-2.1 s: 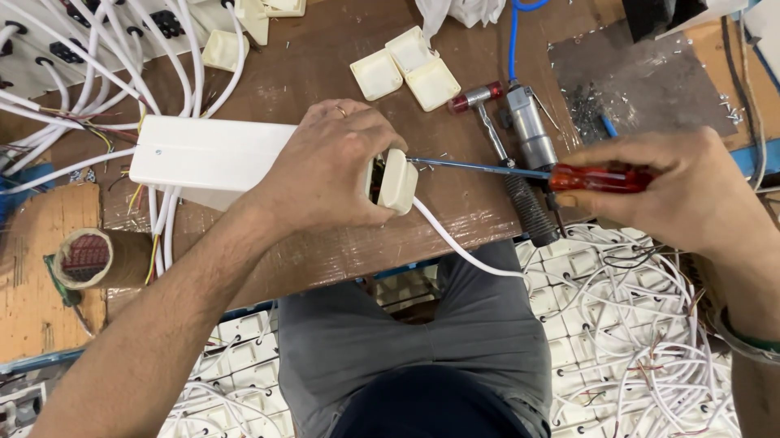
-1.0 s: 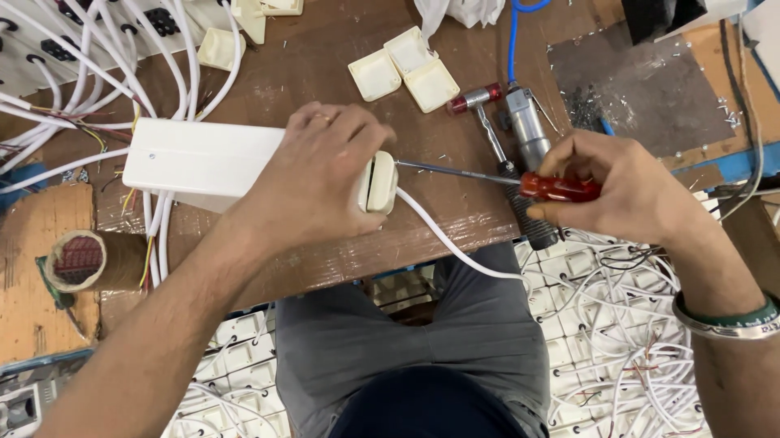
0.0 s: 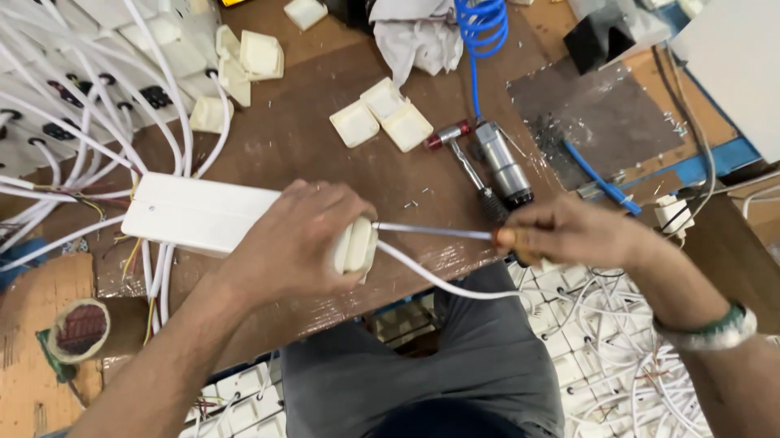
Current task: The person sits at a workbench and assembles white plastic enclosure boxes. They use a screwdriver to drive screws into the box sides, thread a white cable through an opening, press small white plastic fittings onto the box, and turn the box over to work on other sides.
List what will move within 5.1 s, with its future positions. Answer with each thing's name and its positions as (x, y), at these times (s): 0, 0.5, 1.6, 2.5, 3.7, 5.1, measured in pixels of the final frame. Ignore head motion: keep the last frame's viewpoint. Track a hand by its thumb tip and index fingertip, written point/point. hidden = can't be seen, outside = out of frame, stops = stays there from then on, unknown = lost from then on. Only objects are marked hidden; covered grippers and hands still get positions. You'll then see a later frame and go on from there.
red-handled screwdriver: (481, 236) (479, 264) (475, 253) stops
cream plastic cover: (360, 245) (362, 258) (356, 259) stops
left hand: (355, 275)/(363, 218) (352, 289)/(349, 212) stops
right hand: (507, 242)/(513, 251) (503, 284)/(507, 261) (494, 276)/(500, 244) (495, 282)/(491, 272) (499, 277)/(499, 262) (496, 279)/(502, 271)

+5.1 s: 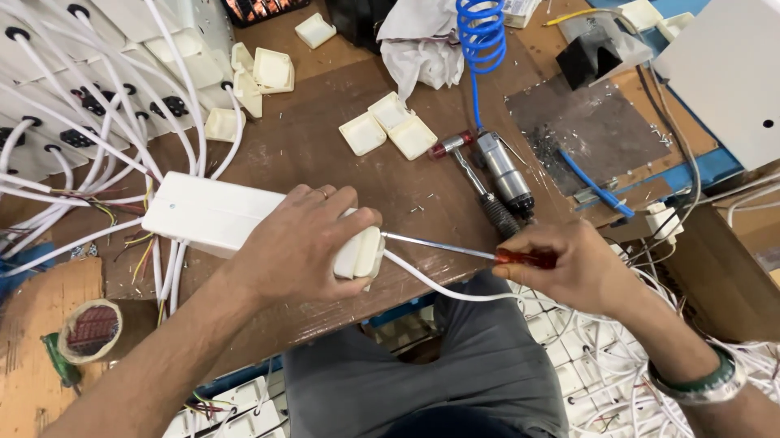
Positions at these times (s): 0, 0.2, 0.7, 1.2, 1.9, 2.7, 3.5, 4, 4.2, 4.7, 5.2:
white enclosure box with cable: (256, 225) (257, 229) (256, 230) (249, 229) (244, 228) (244, 236) (251, 250) stops
red-handled screwdriver: (481, 254) (481, 261) (485, 250) (476, 260) (487, 244) (431, 192) (487, 303) (476, 334) (452, 357) (472, 367) (475, 366)
cream plastic cover: (368, 252) (368, 254) (369, 256) (366, 254) (365, 254) (363, 254) (366, 272) stops
small metal screw: hidden hidden hidden hidden hidden hidden (444, 327) (439, 334) (429, 327) (405, 310) (408, 313)
left hand: (362, 282)/(369, 223) (362, 284)/(370, 223) (362, 284)/(371, 224) (358, 286)/(367, 220) (362, 283)/(368, 221) (360, 288)/(367, 218) (437, 330)/(435, 316) (430, 336)/(435, 331) (397, 319)/(408, 319) (389, 312)/(400, 311) (393, 312)/(405, 314)
right hand: (503, 272)/(508, 265) (503, 268)/(510, 282) (509, 256)/(509, 253) (501, 268)/(501, 273) (495, 270)/(497, 253) (434, 198)/(438, 197) (454, 329)/(461, 316) (449, 347)/(452, 340) (447, 398)/(442, 369) (492, 409)/(485, 372) (494, 406)/(486, 366)

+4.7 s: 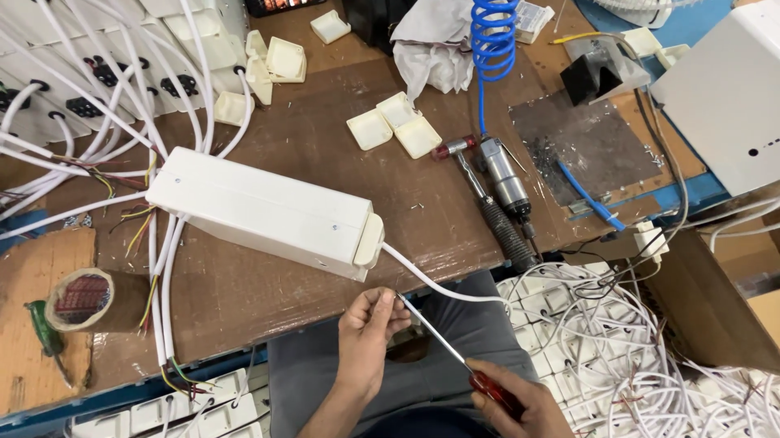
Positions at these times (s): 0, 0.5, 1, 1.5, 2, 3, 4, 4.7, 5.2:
white enclosure box with cable: (260, 213) (260, 213) (260, 213) (260, 213) (260, 213) (260, 213) (285, 219) (311, 225) (297, 220)
red-handled screwdriver: (459, 358) (463, 356) (464, 359) (465, 357) (462, 357) (463, 354) (496, 327) (502, 328) (466, 332)
cream plastic cover: (369, 241) (369, 241) (369, 241) (369, 241) (369, 241) (369, 241) (375, 247) (388, 250) (388, 249)
small metal screw: (400, 296) (402, 299) (401, 303) (401, 303) (395, 303) (393, 300) (434, 250) (448, 248) (391, 277)
left hand: (384, 296)/(394, 297) (388, 297)/(398, 301) (384, 296)/(394, 301) (385, 294)/(395, 300) (380, 294)/(391, 298) (379, 294)/(390, 294) (312, 258)/(357, 207) (365, 230)/(362, 205) (368, 278)/(399, 228)
right hand: (476, 399)/(471, 364) (478, 395)/(473, 357) (482, 397)/(476, 358) (483, 396)/(475, 356) (483, 395)/(472, 354) (482, 382)/(480, 349) (522, 362)/(508, 346) (523, 364)/(513, 345) (490, 370)/(490, 342)

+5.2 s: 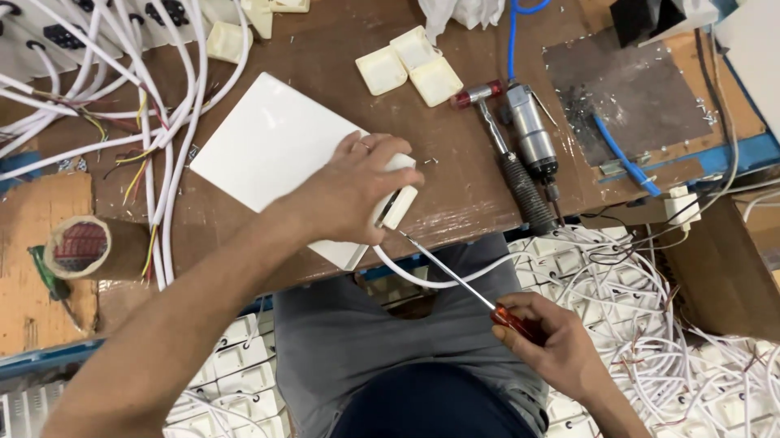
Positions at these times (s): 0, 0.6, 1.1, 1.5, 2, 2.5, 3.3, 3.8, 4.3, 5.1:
white enclosure box with cable: (299, 170) (299, 174) (298, 174) (297, 175) (297, 175) (308, 174) (315, 177) stops
red-handled screwdriver: (477, 294) (474, 287) (484, 275) (472, 273) stops
left hand: (376, 236)/(413, 182) (376, 237)/(407, 192) (374, 239)/(406, 195) (375, 241)/(406, 196) (373, 240)/(405, 198) (306, 118)/(257, 83) (303, 110)/(253, 99) stops
right hand: (499, 334)/(501, 305) (494, 320)/(495, 293) (504, 305)/(505, 272) (493, 299)/(491, 274) (489, 300)/(485, 278) (492, 294)/(494, 289) (487, 298)/(503, 280) (489, 297)/(501, 278) (492, 294)/(495, 288) (495, 296)/(503, 281)

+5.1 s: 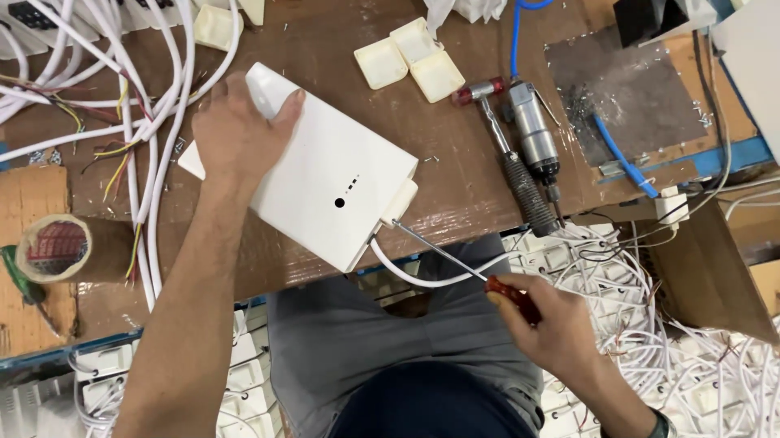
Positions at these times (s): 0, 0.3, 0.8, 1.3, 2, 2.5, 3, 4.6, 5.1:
white enclosure box with cable: (308, 168) (311, 166) (313, 164) (313, 166) (306, 156) (291, 150) (305, 157) (319, 158) (313, 156)
red-handled screwdriver: (473, 271) (472, 272) (474, 270) (471, 274) (479, 263) (477, 258) (477, 259) (476, 249) (494, 254)
cream plastic cover: (401, 202) (402, 199) (404, 197) (404, 200) (393, 192) (380, 187) (394, 191) (406, 187) (403, 187)
small metal screw: (395, 221) (396, 220) (398, 218) (398, 219) (401, 217) (399, 213) (398, 216) hidden (418, 210)
left hand: (300, 98)/(242, 81) (302, 99)/(244, 79) (303, 96)/(248, 82) (304, 97)/(247, 79) (293, 102)/(257, 81) (281, 78)/(266, 97) (283, 101)/(244, 78) (324, 69)/(302, 3) unknown
right hand: (499, 295)/(507, 280) (498, 292)/(499, 286) (494, 290)/(498, 291) (490, 303)/(495, 296) (501, 285)/(511, 270) (502, 281)/(505, 266) (497, 283)/(504, 268) (495, 279)/(505, 257) (516, 282)/(522, 269)

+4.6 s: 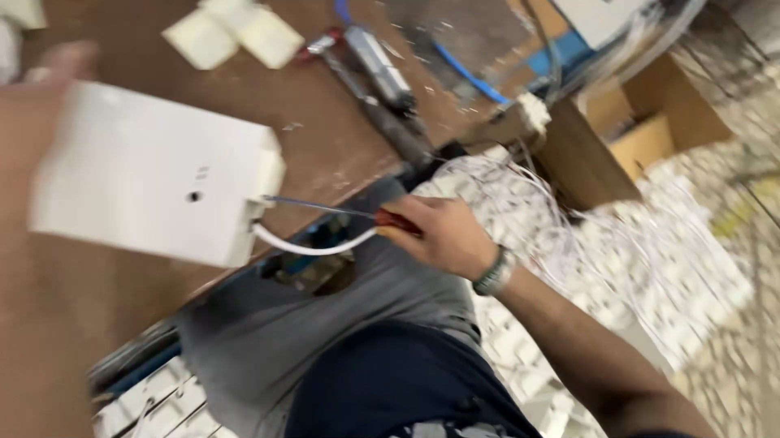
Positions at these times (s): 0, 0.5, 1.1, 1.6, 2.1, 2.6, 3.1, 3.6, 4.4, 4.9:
white enclosure box with cable: (152, 174) (161, 176) (167, 177) (180, 178) stops
red-handled screwdriver: (357, 213) (372, 212) (373, 218) (370, 225) (396, 230) (388, 222) (386, 222) (379, 218) (378, 208) (378, 205)
cream plastic cover: (267, 176) (277, 179) (285, 181) (289, 184) (287, 194) (287, 194) (291, 195) (291, 195) stops
right hand: (384, 235)/(385, 211) (398, 230)/(403, 217) (397, 232)/(399, 219) (394, 249)/(395, 225) (433, 251)/(420, 244) (420, 235)/(411, 231) (419, 235)/(409, 232) (403, 229)/(401, 232) (396, 232)/(396, 219) (399, 219)/(407, 223)

